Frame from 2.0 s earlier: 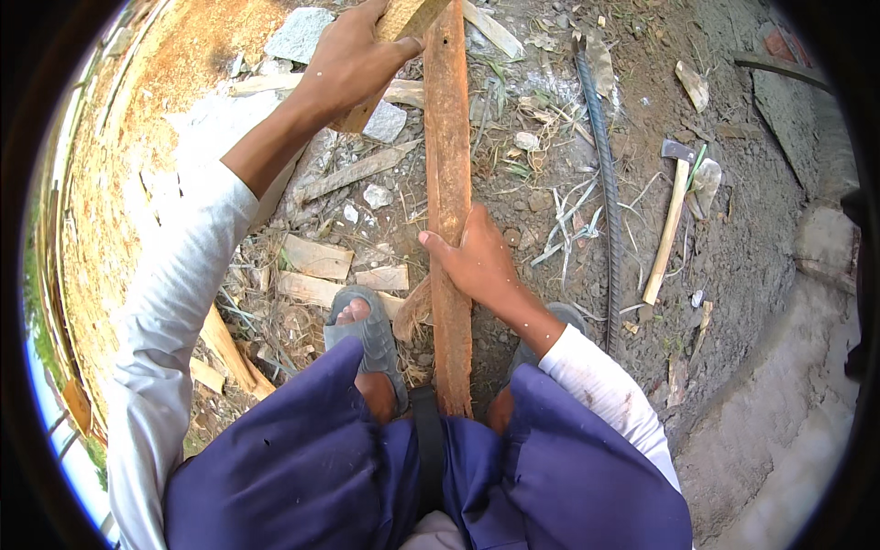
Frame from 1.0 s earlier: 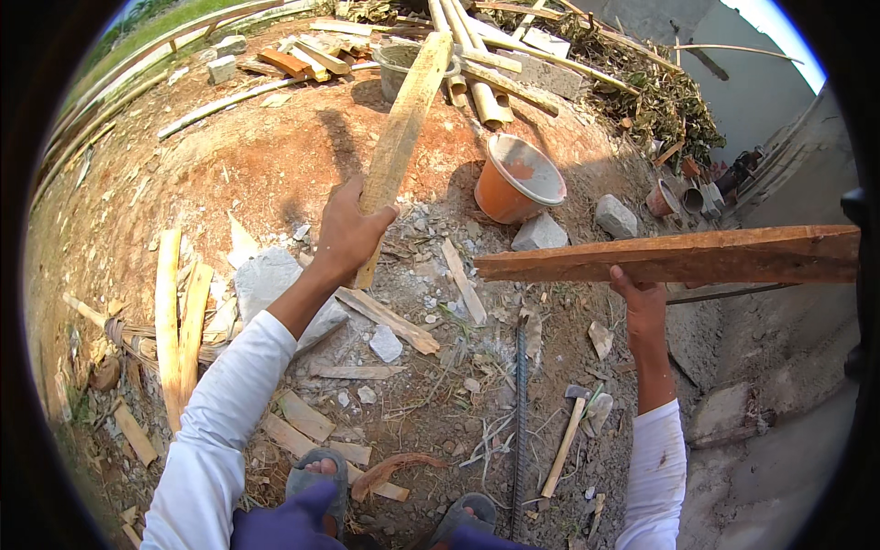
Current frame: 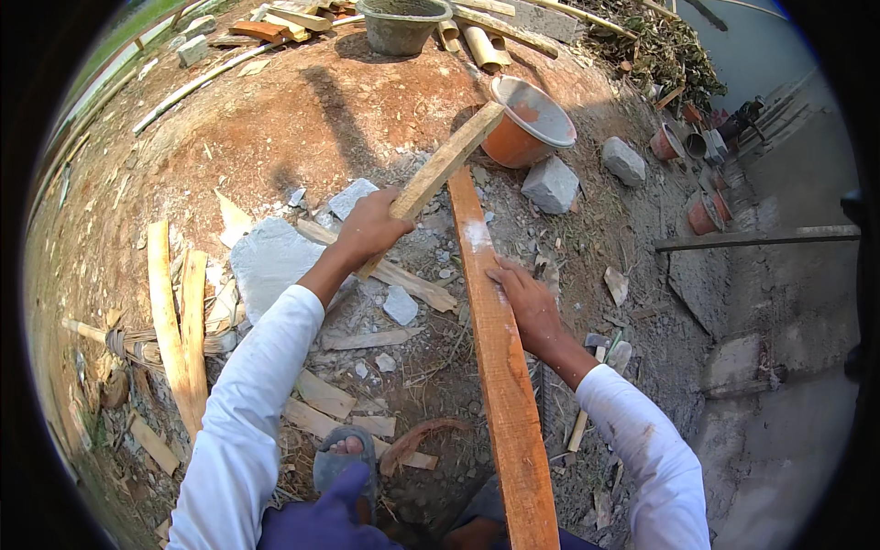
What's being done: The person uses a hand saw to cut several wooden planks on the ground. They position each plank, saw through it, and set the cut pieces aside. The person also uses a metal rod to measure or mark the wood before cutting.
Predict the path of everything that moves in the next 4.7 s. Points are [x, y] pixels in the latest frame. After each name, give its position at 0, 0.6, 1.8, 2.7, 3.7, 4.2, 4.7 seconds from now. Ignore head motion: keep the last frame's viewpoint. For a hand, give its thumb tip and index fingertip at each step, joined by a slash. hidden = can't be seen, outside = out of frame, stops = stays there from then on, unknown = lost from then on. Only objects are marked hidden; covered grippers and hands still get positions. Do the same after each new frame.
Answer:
long reddish-brown plank: [500, 351] [448, 337] stops
short pale yellow plank: [424, 186] [458, 193] [464, 196] [443, 200] [445, 196] [442, 195] [449, 197]
ribbed steel crowbar: [542, 406] [542, 406] [564, 393] [639, 306] [644, 229] [638, 243] [614, 299]
left hand: [410, 225]/[401, 205] [421, 215]/[424, 196] [427, 202]/[433, 191] [443, 210]/[426, 200] [428, 215]/[451, 186] [429, 217]/[447, 187] [431, 219]/[446, 191]
right hand: [494, 306]/[492, 272] [459, 359]/[450, 340] [579, 495]/[586, 498] [733, 401]/[756, 412] [765, 241]/[790, 229] [751, 267]/[779, 271] [703, 361]/[714, 407]

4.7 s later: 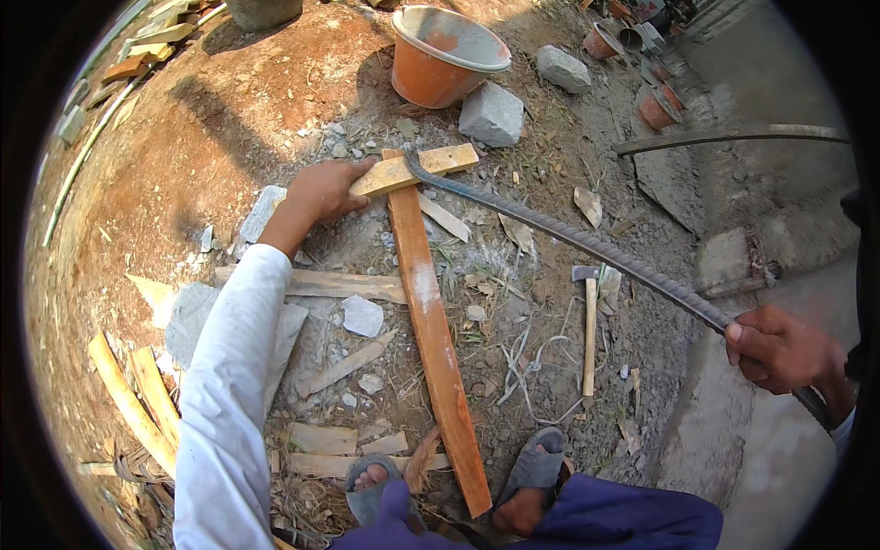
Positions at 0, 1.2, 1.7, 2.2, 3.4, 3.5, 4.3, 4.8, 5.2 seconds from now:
long reddish-brown plank: [430, 330] [430, 330] [430, 330] [430, 330] [430, 332] [431, 333] [438, 114] [475, 356] [489, 362]
short pale yellow plank: [374, 180] [411, 175] [411, 175] [398, 172] [239, 276] [248, 268] [241, 296] stops
ribbed steel crowbar: [612, 256] [477, 334] [478, 339] [535, 337] [541, 324] stops
left hand: [363, 200]/[370, 161] [408, 128]/[414, 121] [429, 130]/[390, 106] [370, 179]/[353, 155] [234, 299]/[209, 267] [252, 288]/[219, 252] [348, 125]/[502, 255] [494, 374]/[484, 349] [485, 416]/[475, 385]
right hand: [729, 328]/[742, 373] [538, 442]/[540, 444] [532, 463]/[529, 448] [557, 444]/[560, 449] [430, 436]/[455, 404] [434, 434]/[455, 406] [543, 376]/[559, 306] [570, 273]/[567, 246] [524, 280]/[537, 252]

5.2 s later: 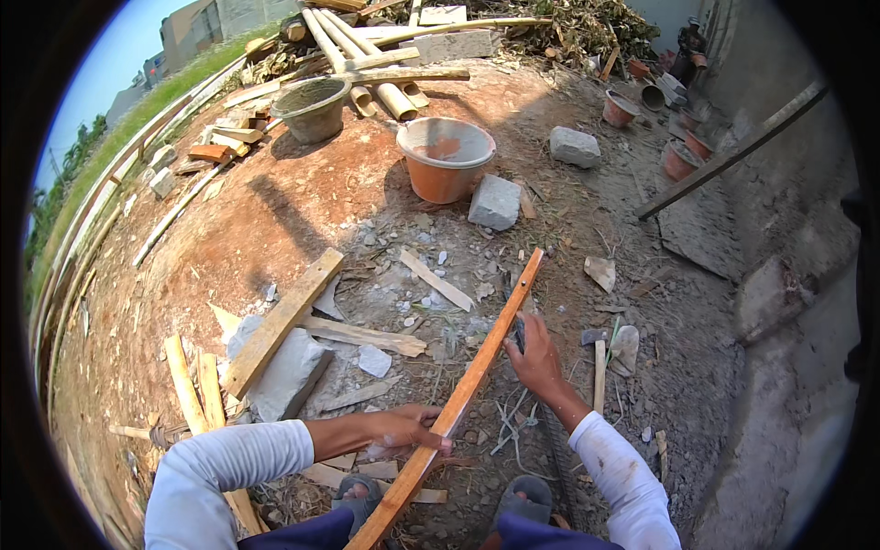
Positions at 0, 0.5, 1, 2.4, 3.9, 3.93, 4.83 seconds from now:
long reddish-brown plank: [459, 399] [468, 368] [433, 389] [441, 357] [451, 355] stops
short pale yellow plank: [282, 319] [282, 319] [282, 319] [383, 318] [331, 269] stops
ribbed steel crowbar: [547, 429] [547, 429] [547, 429] [547, 429] [467, 324] [459, 319] [415, 296]
left hand: [451, 444]/[458, 425] [468, 454]/[454, 412] [450, 462]/[436, 441] [395, 336]/[387, 303] [481, 443]/[441, 420] [482, 443]/[442, 419] [486, 439]/[456, 406]
right hand: [511, 338]/[521, 312] [456, 374]/[481, 347] [428, 414]/[444, 384] [504, 405]/[521, 386] [658, 365]/[675, 363] [654, 358]/[673, 356] [622, 334]/[643, 331]

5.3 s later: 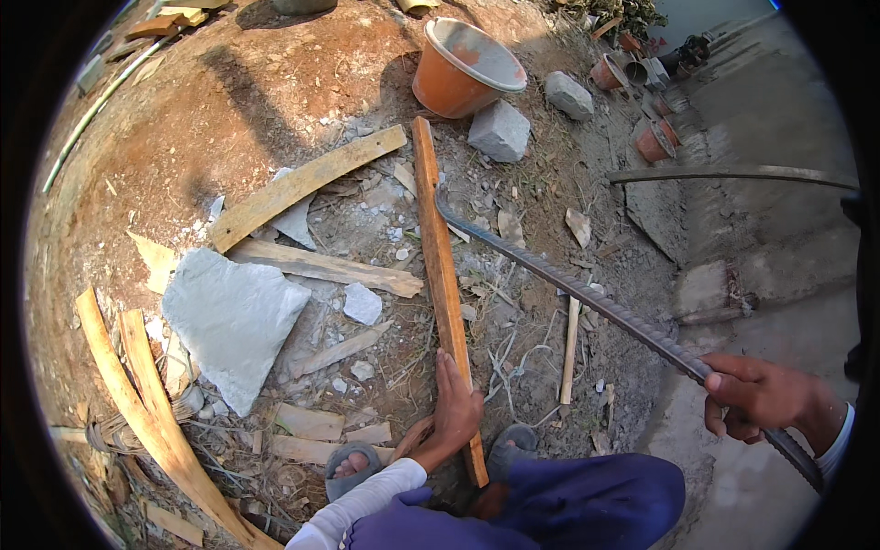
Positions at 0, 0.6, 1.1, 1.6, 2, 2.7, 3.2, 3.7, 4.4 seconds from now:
ribbed steel crowbar: [605, 307] [592, 315] [572, 313] [563, 318] [567, 324] [551, 341] [558, 341] [549, 376] [506, 381]
right hand: [710, 377]/[693, 387] [693, 399]/[712, 426] [674, 429]/[694, 446] [663, 450]/[679, 457] [659, 457]/[672, 458] [638, 459]/[645, 454] [645, 480]/[661, 478] outside outside

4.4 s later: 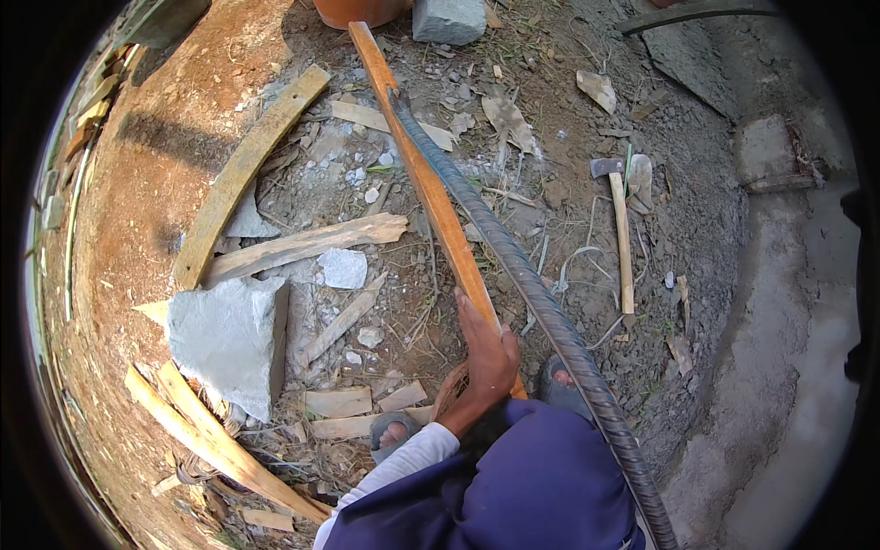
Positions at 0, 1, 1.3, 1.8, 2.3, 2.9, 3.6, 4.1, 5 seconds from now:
long reddish-brown plank: [437, 203] [441, 207] [441, 220] [427, 221] [437, 206] [429, 216] stops
ribbed steel crowbar: [543, 305] [513, 297] [490, 298] [474, 302] [498, 282] [497, 289] [502, 276] [458, 289] [448, 292]
left hand: [506, 330]/[463, 297] [502, 329]/[459, 294] [499, 331]/[455, 299] [493, 339]/[457, 318] [499, 327]/[458, 296] [470, 317]/[424, 282] [576, 339]/[530, 338] [545, 363]/[517, 357] [537, 360]/[517, 356]
right hand: outside outside outside outside [624, 534]/[628, 533] [601, 536]/[614, 523] outside outside [597, 533]/[597, 535]

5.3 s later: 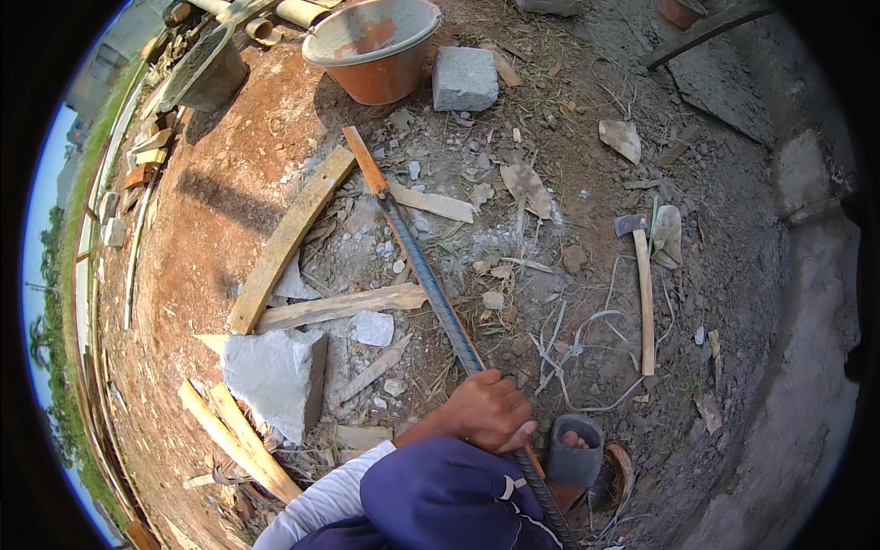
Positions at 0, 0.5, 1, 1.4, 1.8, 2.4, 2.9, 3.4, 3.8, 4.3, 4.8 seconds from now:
long reddish-brown plank: [433, 291] [433, 291] [433, 291] [433, 291] [433, 291] [433, 291] [433, 291] [433, 291] [433, 291] [433, 291] [416, 296]
ribbed steel crowbar: [465, 351] [485, 346] [484, 365] [490, 360] [489, 360] [478, 366] [472, 363] [467, 369] [449, 367] [488, 336] [567, 302]
left hand: [529, 427]/[507, 420] [540, 419]/[519, 413] [535, 418]/[515, 413] [535, 417]/[516, 407] [530, 414]/[513, 405] [525, 411]/[508, 401] [519, 409]/[504, 402] [518, 407]/[504, 399] [512, 402]/[498, 398] [531, 398]/[525, 373] [522, 397]/[486, 357]
right hand: outside outside outside outside outside [563, 543]/[574, 543] [557, 533]/[565, 534] [554, 530]/[561, 531] [547, 532]/[551, 530] [580, 507]/[587, 505] [655, 529]/[660, 518]

